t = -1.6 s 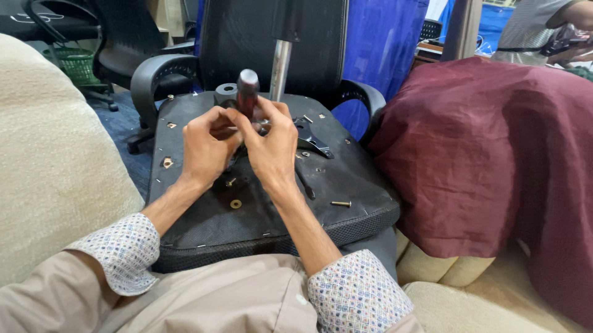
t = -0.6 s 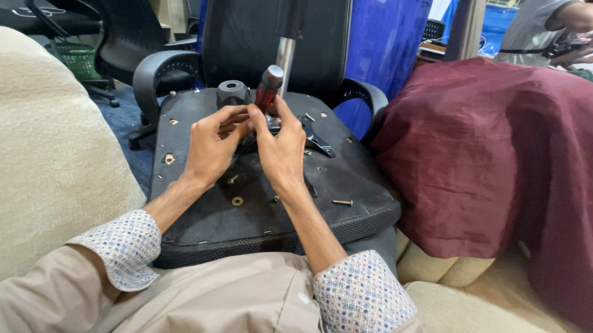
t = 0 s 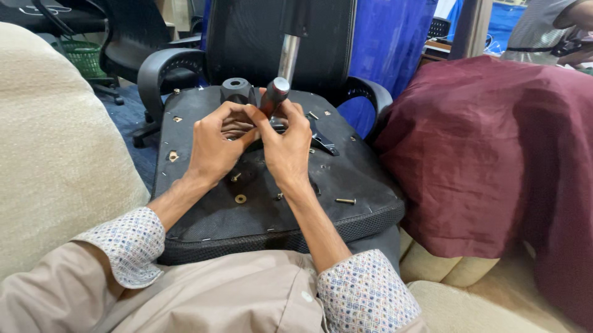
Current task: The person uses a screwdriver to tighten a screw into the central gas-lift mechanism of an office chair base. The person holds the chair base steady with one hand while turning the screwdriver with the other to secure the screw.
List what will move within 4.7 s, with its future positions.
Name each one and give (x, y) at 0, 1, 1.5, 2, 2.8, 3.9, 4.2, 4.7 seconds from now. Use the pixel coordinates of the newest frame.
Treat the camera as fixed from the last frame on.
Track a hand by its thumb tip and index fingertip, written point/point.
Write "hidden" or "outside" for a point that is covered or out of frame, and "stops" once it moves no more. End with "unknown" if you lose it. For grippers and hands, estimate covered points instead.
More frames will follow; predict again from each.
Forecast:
red and black screwdriver: (269, 104) (267, 106) (269, 100) (265, 95) (262, 97) (255, 94) (259, 95) (263, 96)
left hand: (257, 129)/(252, 113) (253, 128)/(248, 111) (254, 123)/(256, 108) (255, 122)/(257, 109) (255, 122)/(254, 108) (251, 118)/(249, 107) (254, 121)/(252, 111) (258, 122)/(252, 109)
right hand: (251, 110)/(263, 91) (248, 111)/(259, 95) (261, 108)/(271, 87) (259, 106)/(272, 82) (255, 107)/(268, 85) (246, 109)/(259, 84) (255, 105)/(263, 84) (257, 104)/(266, 84)

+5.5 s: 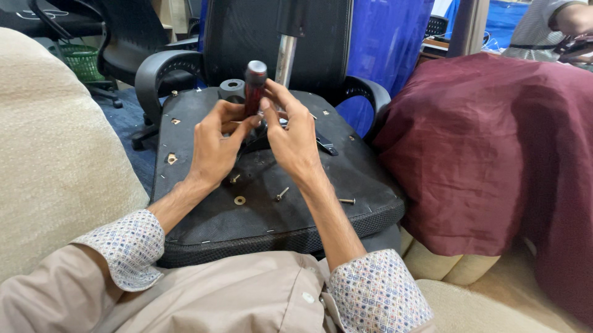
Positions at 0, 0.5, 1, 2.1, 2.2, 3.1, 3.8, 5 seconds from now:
red and black screwdriver: (253, 97) (253, 95) (246, 96) (258, 88) (261, 85) (255, 82) (262, 88) (262, 86)
left hand: (252, 119)/(246, 111) (253, 119)/(255, 106) (253, 121)/(243, 112) (260, 115)/(247, 107) (259, 113)/(250, 102) (254, 113)/(249, 104) (257, 116)/(249, 105) (254, 112)/(255, 102)
right hand: (259, 101)/(263, 77) (257, 103)/(263, 82) (245, 107)/(257, 84) (241, 93)/(252, 69) (243, 90)/(253, 71) (249, 93)/(262, 73) (248, 95)/(267, 70) (256, 90)/(271, 70)

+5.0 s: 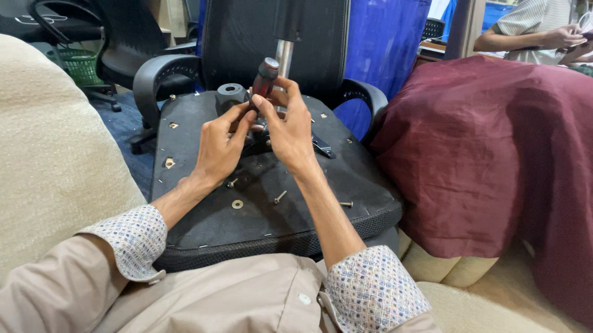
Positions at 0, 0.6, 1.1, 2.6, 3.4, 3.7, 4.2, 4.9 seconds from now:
red and black screwdriver: (261, 90) (260, 89) (257, 95) (248, 90) (237, 97) (245, 92) (245, 93) (242, 79)
left hand: (253, 115)/(254, 106) (253, 115)/(253, 104) (251, 115)/(253, 106) (246, 115)/(249, 107) (246, 117)/(234, 116) (248, 117)/(251, 109) (248, 116)/(245, 112) (246, 111)/(237, 101)
right hand: (256, 94)/(270, 74) (253, 96)/(263, 77) (254, 101)/(265, 80) (246, 99)/(256, 73) (237, 114)/(244, 92) (246, 105)/(251, 89) (245, 105)/(251, 86) (229, 86)/(248, 67)

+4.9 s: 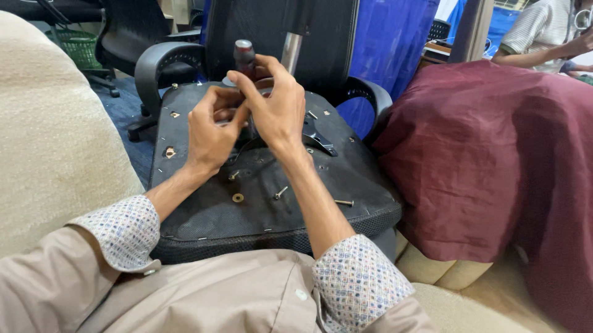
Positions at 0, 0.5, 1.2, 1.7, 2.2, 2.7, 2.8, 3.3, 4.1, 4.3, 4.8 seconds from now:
red and black screwdriver: (246, 72) (248, 76) (266, 73) (254, 79) (267, 73) (270, 77) (269, 77) (274, 79) (261, 85) (262, 81) (268, 80)
left hand: (249, 104)/(241, 94) (237, 58)/(234, 35) (266, 63)/(269, 45) (262, 67)/(274, 51) (267, 66)/(280, 45) (273, 76)/(289, 55) (271, 73)/(282, 53) (271, 72)/(286, 52) (272, 82)/(265, 53) (270, 75)/(281, 62) (267, 80)/(272, 58)
right hand: (234, 78)/(253, 60) (249, 71)/(248, 55) (246, 76)/(262, 75) (259, 71)/(263, 62) (259, 77)/(277, 67) (260, 80)/(279, 73) (258, 79)/(271, 70) (262, 83)/(278, 71) (250, 96)/(263, 89) (259, 94)/(268, 79) (264, 93)/(272, 85)

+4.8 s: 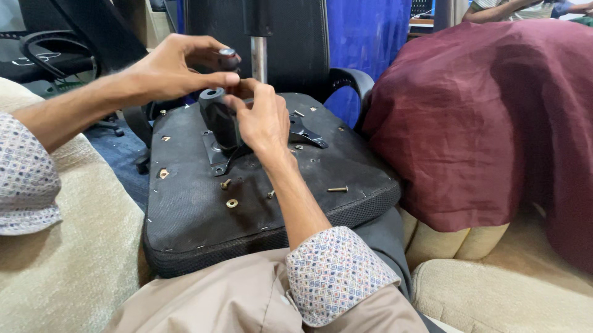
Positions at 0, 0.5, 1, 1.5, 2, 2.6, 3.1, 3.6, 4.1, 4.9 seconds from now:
red and black screwdriver: (231, 85) (232, 80) (223, 93) (230, 91) (237, 90) (235, 77) (239, 74) (239, 74) (235, 84) (224, 92)
left hand: (229, 85)/(231, 63) (233, 89)/(238, 65) (229, 85)/(215, 68) (230, 88)/(227, 68) (228, 85)/(242, 61) (225, 76)/(237, 51) (230, 71)/(243, 45) (231, 73)/(241, 47) (236, 86)/(232, 54) (225, 88)/(239, 63)
right hand: (229, 99)/(238, 90) (222, 106)/(235, 94) (216, 109)/(230, 94) (215, 103)/(231, 96) (231, 101)/(238, 88) (232, 92)/(242, 63) (238, 87)/(244, 60) (240, 89)/(246, 62) (228, 99)/(238, 87) (220, 111)/(229, 94)

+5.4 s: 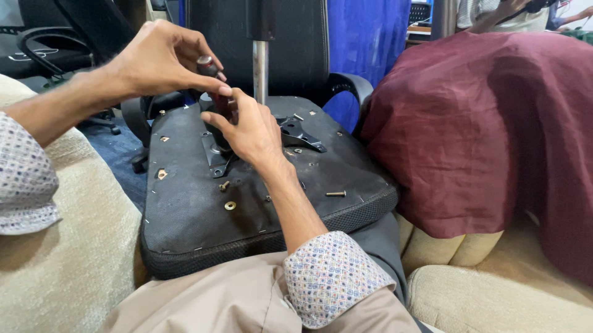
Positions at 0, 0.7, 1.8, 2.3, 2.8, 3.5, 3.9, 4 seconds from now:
left hand: (220, 87)/(215, 69) (221, 88)/(209, 67) (219, 83)/(211, 57) (216, 85)/(214, 59) (224, 87)/(225, 65) (222, 88)/(219, 65) (219, 85)/(224, 60) (220, 86)/(215, 64)
right hand: (206, 115)/(224, 97) (213, 112)/(227, 98) (215, 109)/(229, 92) (221, 106)/(230, 83) (218, 106)/(229, 94) (217, 113)/(229, 100) (218, 107)/(231, 92) (213, 110)/(228, 94)

